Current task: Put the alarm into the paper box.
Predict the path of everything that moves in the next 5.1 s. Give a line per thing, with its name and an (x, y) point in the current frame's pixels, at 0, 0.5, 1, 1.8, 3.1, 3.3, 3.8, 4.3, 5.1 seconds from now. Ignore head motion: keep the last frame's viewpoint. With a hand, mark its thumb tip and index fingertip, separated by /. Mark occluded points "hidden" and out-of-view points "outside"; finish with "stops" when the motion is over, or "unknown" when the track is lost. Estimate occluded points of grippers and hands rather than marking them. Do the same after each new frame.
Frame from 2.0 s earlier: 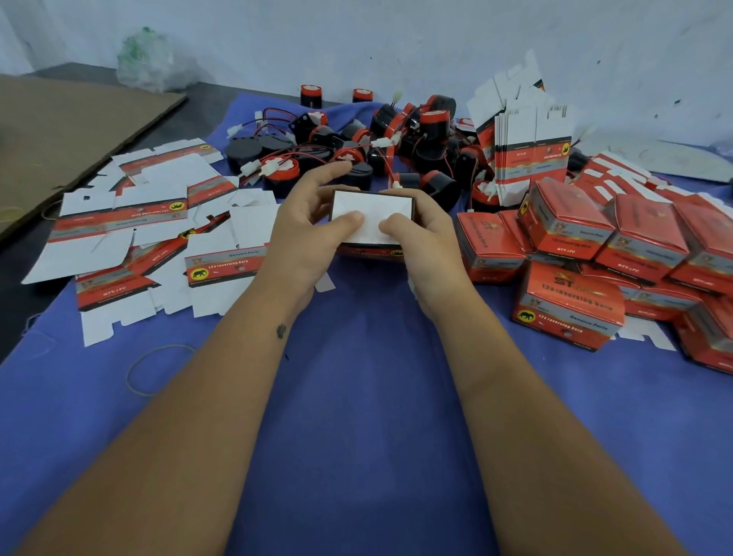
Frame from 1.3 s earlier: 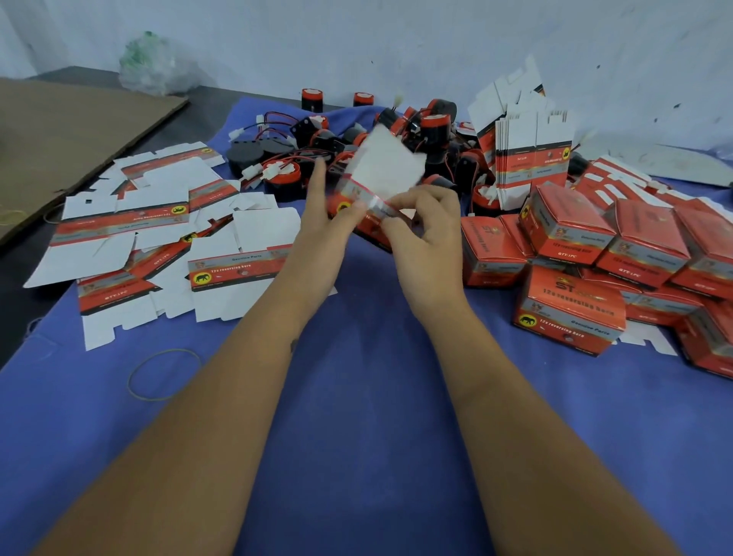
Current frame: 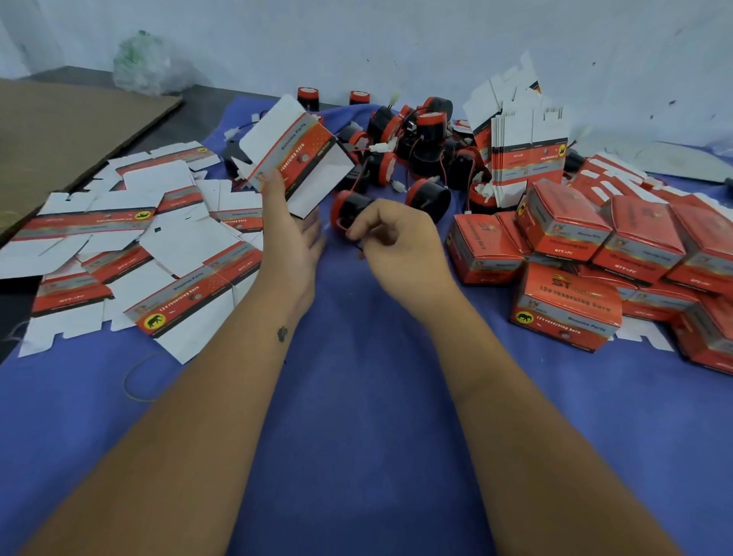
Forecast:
red and white paper box: (293, 158) (294, 154) (337, 178) (341, 188) (356, 230) (347, 230) (378, 244) (376, 244) (366, 240)
black and red wired alarm: (350, 213) (334, 236) (343, 245) (390, 177) (347, 221) (330, 223) (361, 241) (359, 240) (350, 234)
left hand: (274, 172)/(309, 174) (273, 167)/(289, 174) (335, 180)/(320, 192) (361, 217)/(321, 194) (347, 224)/(340, 200) (337, 216)/(327, 194) (367, 230)/(365, 208) (365, 229)/(362, 212) (352, 221)/(341, 205)
right hand: (377, 247)/(354, 241) (408, 228)/(416, 249) (322, 259)/(358, 237) (403, 210)/(416, 157) (379, 244)/(358, 218) (365, 246)/(342, 225) (423, 193)/(454, 167) (412, 183)/(407, 166) (384, 221)/(387, 210)

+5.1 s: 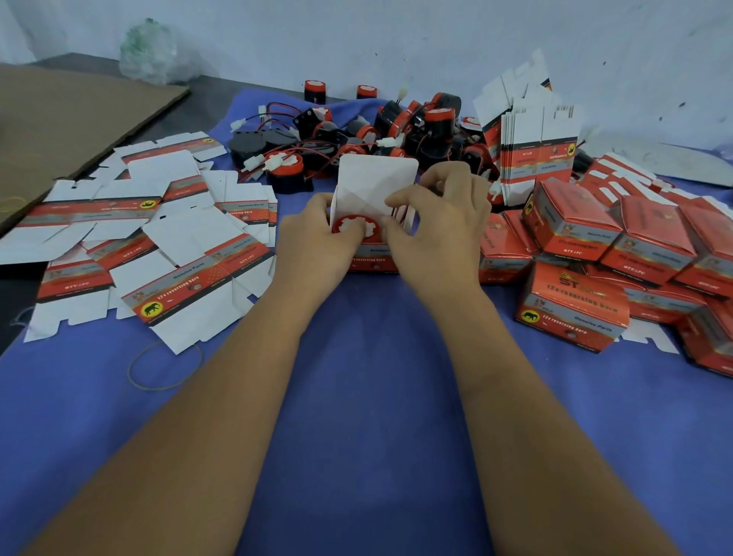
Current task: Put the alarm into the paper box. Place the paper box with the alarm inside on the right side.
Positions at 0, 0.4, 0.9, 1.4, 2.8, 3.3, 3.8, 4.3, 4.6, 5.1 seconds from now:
red and white paper box: (372, 235) (371, 237) (372, 236) (374, 236) (364, 232) (370, 232) (371, 231) (377, 226) (374, 224) (250, 153)
red and white paper box: (197, 277) (197, 277) (197, 277) (197, 277) (197, 277) (197, 277) (197, 277) (197, 277) (197, 277) (238, 271)
left hand: (359, 215)/(348, 199) (359, 215)/(347, 201) (353, 207)/(350, 204) (349, 214)/(359, 195) (355, 229)/(363, 200) (353, 217)/(368, 197) (353, 228)/(366, 211) (361, 235)/(362, 219) (385, 250)/(361, 225) (269, 165)/(234, 152)
right hand: (391, 216)/(395, 204) (405, 228)/(391, 190) (396, 217)/(378, 205) (388, 221)/(429, 170) (368, 232)/(374, 202) (387, 219)/(379, 207) (391, 231)/(389, 228) (381, 249)/(387, 230) (396, 242)/(392, 221) (241, 310)/(216, 269)

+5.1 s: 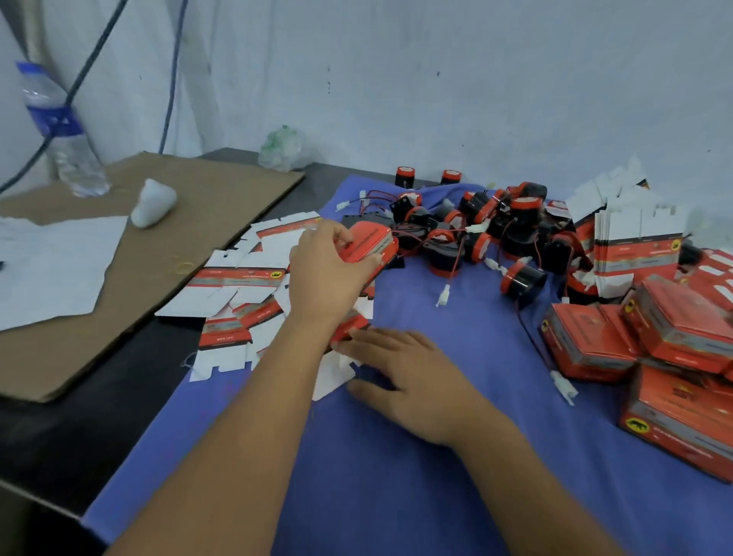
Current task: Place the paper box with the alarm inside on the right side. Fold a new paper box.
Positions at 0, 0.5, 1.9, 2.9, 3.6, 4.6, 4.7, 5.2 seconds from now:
red and white paper box: (366, 244) (293, 246) stops
red and white paper box: (341, 338) (407, 317) (484, 306) (467, 302) (469, 314) (469, 292) (472, 299) (424, 259)
left hand: (380, 253)/(354, 243) (361, 271)/(368, 260) (499, 339)/(487, 265) (443, 267)/(472, 249) (448, 282)/(471, 281) (467, 283)/(470, 254) (474, 281)/(474, 241) (432, 276)/(419, 264)
right hand: (348, 378)/(330, 338) (418, 350)/(424, 314) (553, 291)/(535, 312) (480, 302)/(483, 281) (488, 299)/(482, 277) (511, 277)/(483, 270) (501, 286)/(490, 277) (508, 293)/(510, 268)

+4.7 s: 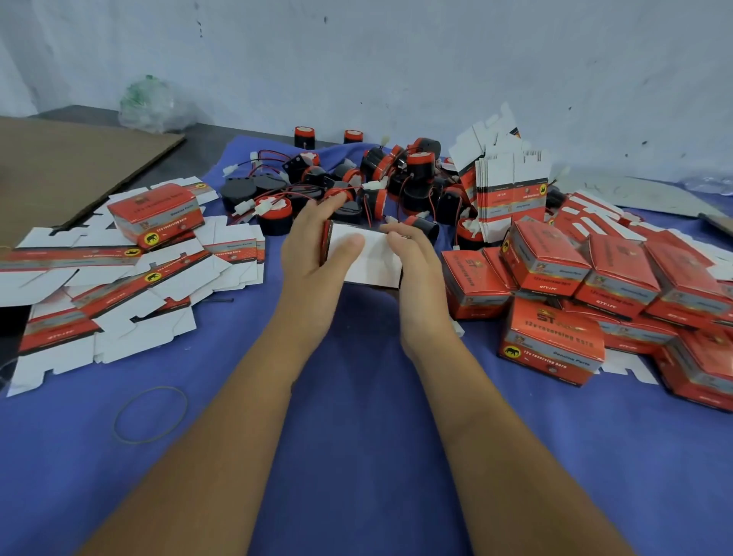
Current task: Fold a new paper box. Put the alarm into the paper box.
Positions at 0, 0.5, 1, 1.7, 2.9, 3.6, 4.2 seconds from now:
red and white paper box: (363, 254) (314, 219) (314, 206) (277, 202) (333, 249) (330, 240) (322, 259)
black and red wired alarm: (423, 227) (409, 228) (400, 229) (378, 245) (323, 255) (322, 254) (313, 258)
left hand: (357, 233)/(351, 188) (319, 234)/(307, 223) (298, 213)/(317, 208) (296, 216)/(271, 220) (325, 258)/(319, 243) (319, 237)/(317, 236) (284, 229)/(294, 233)
right hand: (386, 236)/(375, 228) (397, 244)/(398, 218) (370, 253)/(384, 235) (353, 253)/(408, 206) (349, 273)/(353, 276) (311, 295)/(320, 250) (396, 257)/(398, 271)

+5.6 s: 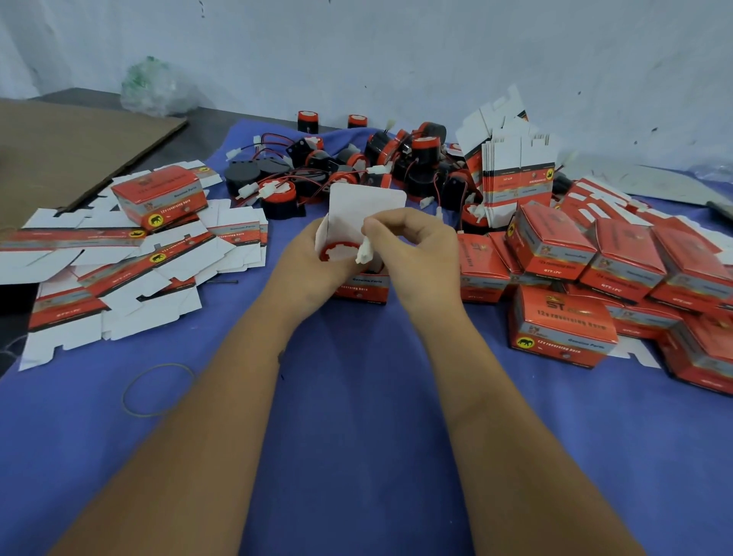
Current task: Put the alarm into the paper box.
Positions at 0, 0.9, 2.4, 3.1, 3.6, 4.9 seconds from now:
left hand: (370, 251)/(359, 224) (362, 263)/(357, 224) (334, 239)/(338, 226) (337, 261)/(347, 225) (342, 248)/(358, 223) (341, 265)/(362, 236)
right hand: (370, 225)/(361, 226) (375, 241)/(375, 219) (393, 252)/(369, 229) (362, 259)/(365, 231) (371, 248)/(366, 244) (377, 269)/(365, 253)

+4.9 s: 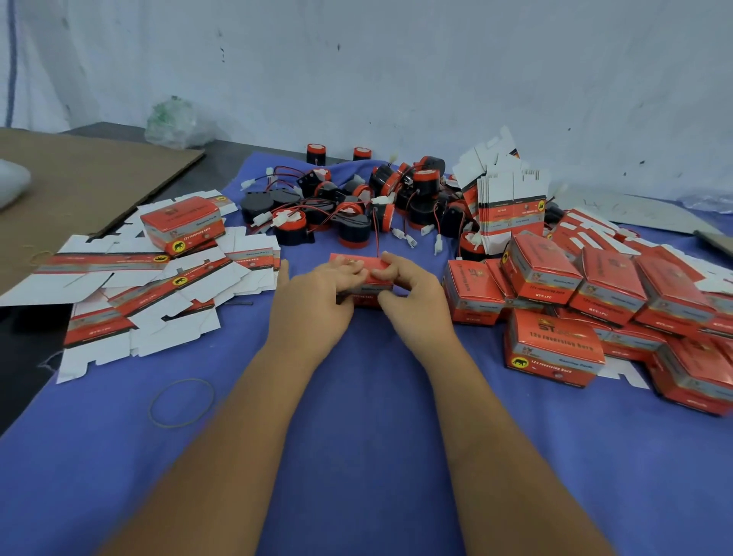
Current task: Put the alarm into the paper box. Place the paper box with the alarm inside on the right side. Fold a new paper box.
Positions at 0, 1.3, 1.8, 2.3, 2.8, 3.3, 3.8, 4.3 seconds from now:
red and white paper box: (362, 280) (193, 246) stops
red and white paper box: (252, 258) (243, 256) (342, 291) (355, 270) (396, 260) (382, 271) (362, 266) (367, 266)
left hand: (348, 290)/(368, 263) (291, 288)/(273, 268) (313, 256)/(329, 245) (326, 271)/(338, 256) (364, 295)/(381, 223) (387, 278)/(379, 250) (353, 250)/(358, 226) (346, 253)/(358, 228)
right hand: (381, 293)/(371, 279) (358, 289)/(356, 267) (329, 324)/(346, 283) (384, 275)/(382, 285) (425, 240)/(407, 246) (418, 242)/(406, 225) (369, 254)/(372, 241) (369, 256)/(371, 240)

